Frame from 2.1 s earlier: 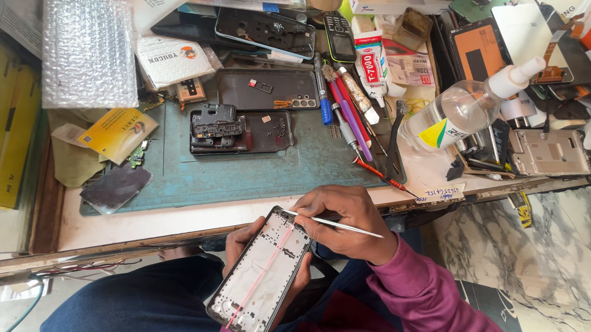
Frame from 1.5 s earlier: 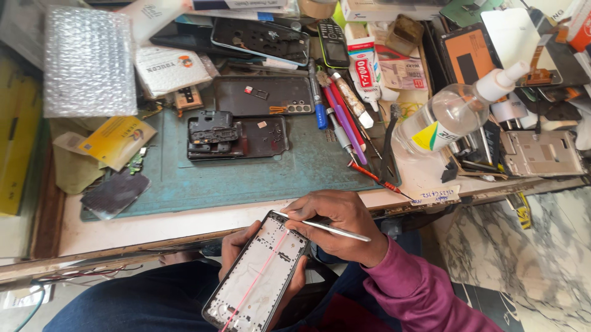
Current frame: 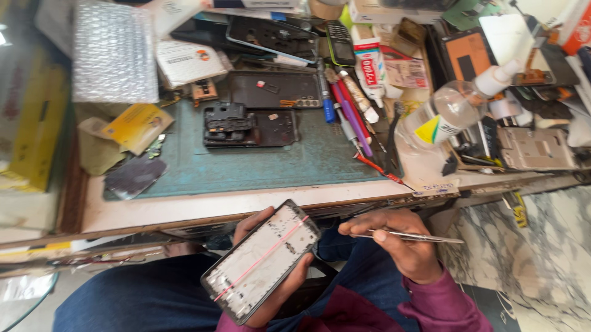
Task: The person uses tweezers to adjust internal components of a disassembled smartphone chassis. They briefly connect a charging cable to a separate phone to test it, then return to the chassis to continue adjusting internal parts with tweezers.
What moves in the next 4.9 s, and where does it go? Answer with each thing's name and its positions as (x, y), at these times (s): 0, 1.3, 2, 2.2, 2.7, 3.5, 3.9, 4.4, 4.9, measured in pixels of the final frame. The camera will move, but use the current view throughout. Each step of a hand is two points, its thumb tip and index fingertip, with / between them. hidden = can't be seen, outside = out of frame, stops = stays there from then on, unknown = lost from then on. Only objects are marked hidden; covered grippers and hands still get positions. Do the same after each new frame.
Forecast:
smartphone chassis with pink strip: (260, 262) (294, 258) (299, 169) (298, 165) (298, 159) (292, 167) stops
metal tweezers: (411, 237) (376, 211) (383, 149) (379, 138) (365, 133) (370, 152) (306, 228) (298, 253) (302, 255)
left hand: (311, 259)/(270, 210) (332, 284)/(323, 228) (282, 222)/(244, 177) (286, 218)/(251, 170) (297, 225)/(271, 178) (293, 227)/(282, 193) (279, 222)/(281, 230) (267, 220)/(277, 212) (300, 234)/(285, 243)
right hand: (377, 233)/(356, 231) (350, 232)/(340, 223) (349, 166)/(352, 158) (348, 157)/(350, 148) (342, 146)/(349, 142) (347, 154)/(349, 143) (298, 230)/(297, 232) (272, 253)/(281, 256) (275, 256)/(280, 261)

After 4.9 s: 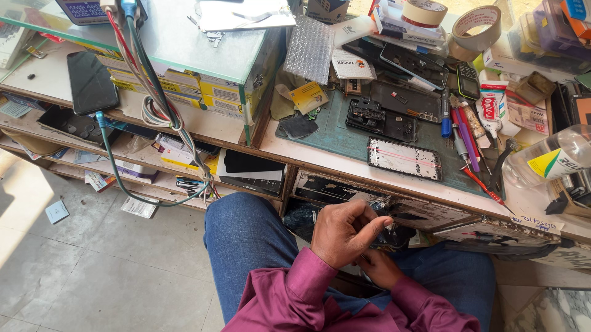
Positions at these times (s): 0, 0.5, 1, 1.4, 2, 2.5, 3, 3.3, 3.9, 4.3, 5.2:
metal tweezers: (366, 259) (360, 260) (358, 256) (356, 254) (352, 254) (352, 254) (354, 253) (353, 253) (359, 241) (318, 236) (202, 264)
black smartphone with open back: (91, 83) (91, 83) (91, 83) (85, 77) (76, 87) (54, 150) (64, 193) (69, 194) (94, 217) (83, 227) (102, 265)
blue charging cable: (101, 120) (101, 120) (101, 120) (101, 120) (72, 135) (116, 192) (149, 221) (138, 234) (163, 227) (174, 241) (194, 262)
left hand: (389, 221)/(371, 226) (361, 215)/(352, 221) (111, 81)/(41, 60) (132, 86)/(43, 82) (117, 84)/(77, 97) (61, 144)/(49, 136) (69, 214)/(79, 169) (115, 192)/(47, 197) (102, 207)/(86, 208) (96, 228)/(71, 213) (89, 266)/(106, 235)
right hand: (342, 250)/(343, 258) (343, 254)/(346, 265) (341, 253)/(345, 265) (341, 253)/(345, 264) (339, 254)/(343, 266) (342, 255)/(345, 266) (340, 253)/(344, 265) (339, 252)/(342, 264) (352, 244)/(349, 251) (306, 238)/(319, 244) (199, 270)/(205, 257)

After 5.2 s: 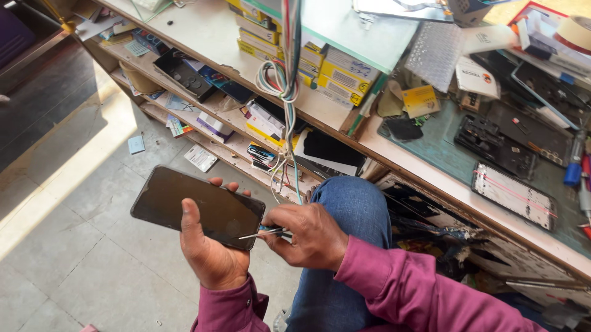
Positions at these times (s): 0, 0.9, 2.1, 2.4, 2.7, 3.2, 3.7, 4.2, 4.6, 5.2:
metal tweezers: (266, 233) (278, 215) (279, 211) (277, 212) (274, 208) (275, 211) (282, 206) (285, 199) (283, 201) (282, 204)
black smartphone with open back: (198, 207) (177, 208) (204, 205) (193, 201) (194, 197) (203, 191) (211, 182) (193, 186) stops
blue charging cable: (265, 230) (270, 218) (260, 223) (261, 224) (263, 223) (267, 220) (270, 213) (256, 220) (257, 226) (257, 228)
left hand: (183, 204)/(196, 181) (141, 207)/(160, 181) (150, 220)/(184, 178) (139, 226)/(170, 172) (142, 226)/(175, 168) (153, 213)/(193, 161) (163, 199)/(204, 150) (137, 208)/(190, 154) (135, 208)/(191, 158) (136, 207)/(191, 159)
right hand: (263, 238)/(270, 228) (265, 232)/(266, 213) (267, 234)/(275, 229) (267, 235)/(272, 229) (267, 233)/(276, 228) (269, 230)/(288, 229) (274, 224)/(288, 223) (266, 225)/(271, 210) (268, 223)/(270, 209) (269, 224)/(273, 215)

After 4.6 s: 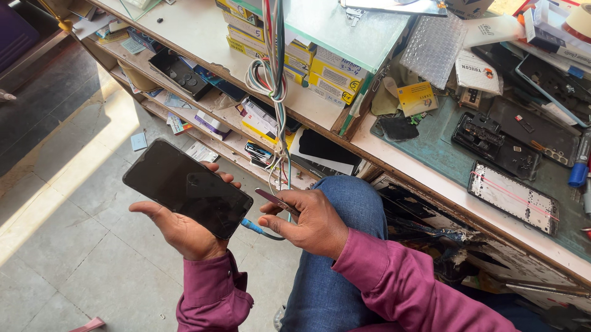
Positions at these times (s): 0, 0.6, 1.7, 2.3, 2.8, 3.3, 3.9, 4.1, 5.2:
metal tweezers: (277, 201) (276, 203) (275, 206) (275, 206) (277, 205) (278, 205) (281, 202) (279, 209) (266, 229)
left hand: (128, 210)/(184, 158) (127, 209)/(184, 159) (131, 209)/(188, 159) (131, 209)/(187, 160) (130, 210)/(187, 161) (131, 207)/(183, 159) (133, 209)/(186, 160) (130, 212)/(183, 160) (146, 211)/(199, 157)
right hand: (261, 223)/(264, 209) (263, 225)/(267, 215) (261, 225)/(266, 217) (263, 219)/(267, 220) (265, 214)/(268, 222) (266, 213)/(267, 218) (271, 208)/(265, 215) (266, 216)/(269, 220) (264, 235)/(268, 228)

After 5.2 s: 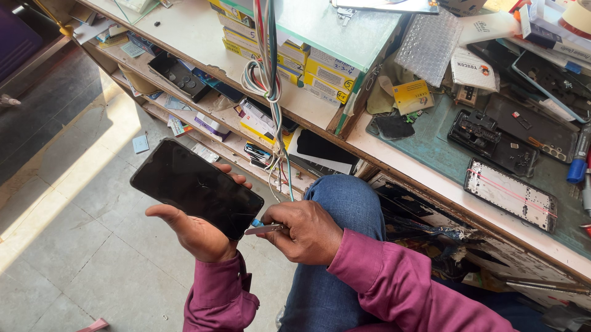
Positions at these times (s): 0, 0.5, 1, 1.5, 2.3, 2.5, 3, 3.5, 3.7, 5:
metal tweezers: (265, 229) (270, 226) (277, 216) (305, 196) (305, 192) (302, 193) (303, 196) (289, 204) (288, 206) (295, 210)
black smartphone with open back: (197, 189) (196, 189) (199, 192) (234, 174) (234, 178) (233, 181) (229, 180) (221, 184) (220, 186) (202, 170)
blue charging cable: (258, 223) (259, 221) (263, 224) (302, 232) (299, 223) (298, 227) (289, 224) (281, 220) (280, 220) (234, 222)
left hand: (144, 212)/(197, 158) (145, 216)/(199, 159) (153, 207)/(197, 161) (185, 184)/(212, 154) (208, 167)/(209, 151) (207, 171)/(206, 155) (195, 191)/(208, 151) (222, 199)/(225, 172) (232, 200)/(224, 172) (171, 169)/(187, 152)
right hand: (262, 235)/(267, 228) (261, 234)/(266, 229) (248, 244)/(259, 179) (289, 212)/(264, 202) (302, 194)/(258, 202) (300, 201)/(256, 208) (279, 221)/(259, 199) (253, 246)/(260, 182) (254, 246)/(262, 181) (260, 222)/(261, 185)

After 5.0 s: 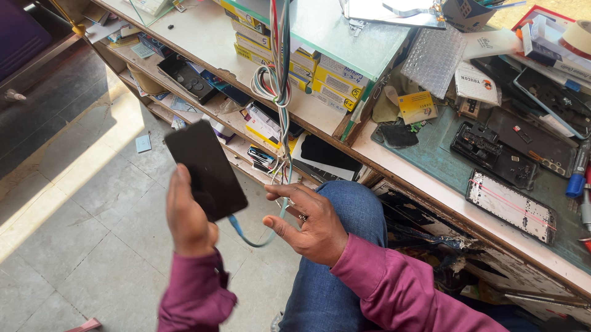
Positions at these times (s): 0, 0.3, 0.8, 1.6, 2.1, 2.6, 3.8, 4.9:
metal tweezers: (297, 214) (299, 220) (299, 226) (283, 240) (342, 281) (481, 298) (572, 324) (534, 276)
black smartphone with open back: (207, 171) (183, 145) (178, 105) (210, 44) (214, 49) (215, 44) hidden hidden
blue charging cable: (235, 224) (202, 199) (191, 159) (192, 76) (196, 76) (200, 76) hidden hidden
left hand: (177, 169)/(192, 153) (155, 133)/(174, 126) (149, 79)/(167, 86) outside (220, 8)/(202, 12) (171, 63)/(162, 33) (451, 224)/(462, 191) (453, 221)/(443, 167)
right hand: (263, 225)/(264, 188) (265, 225)/(264, 197) (265, 230)/(263, 208) (256, 241)/(254, 222) (314, 272)/(297, 269) (478, 279)/(429, 264) (553, 293)/(558, 277) (495, 249)/(534, 251)

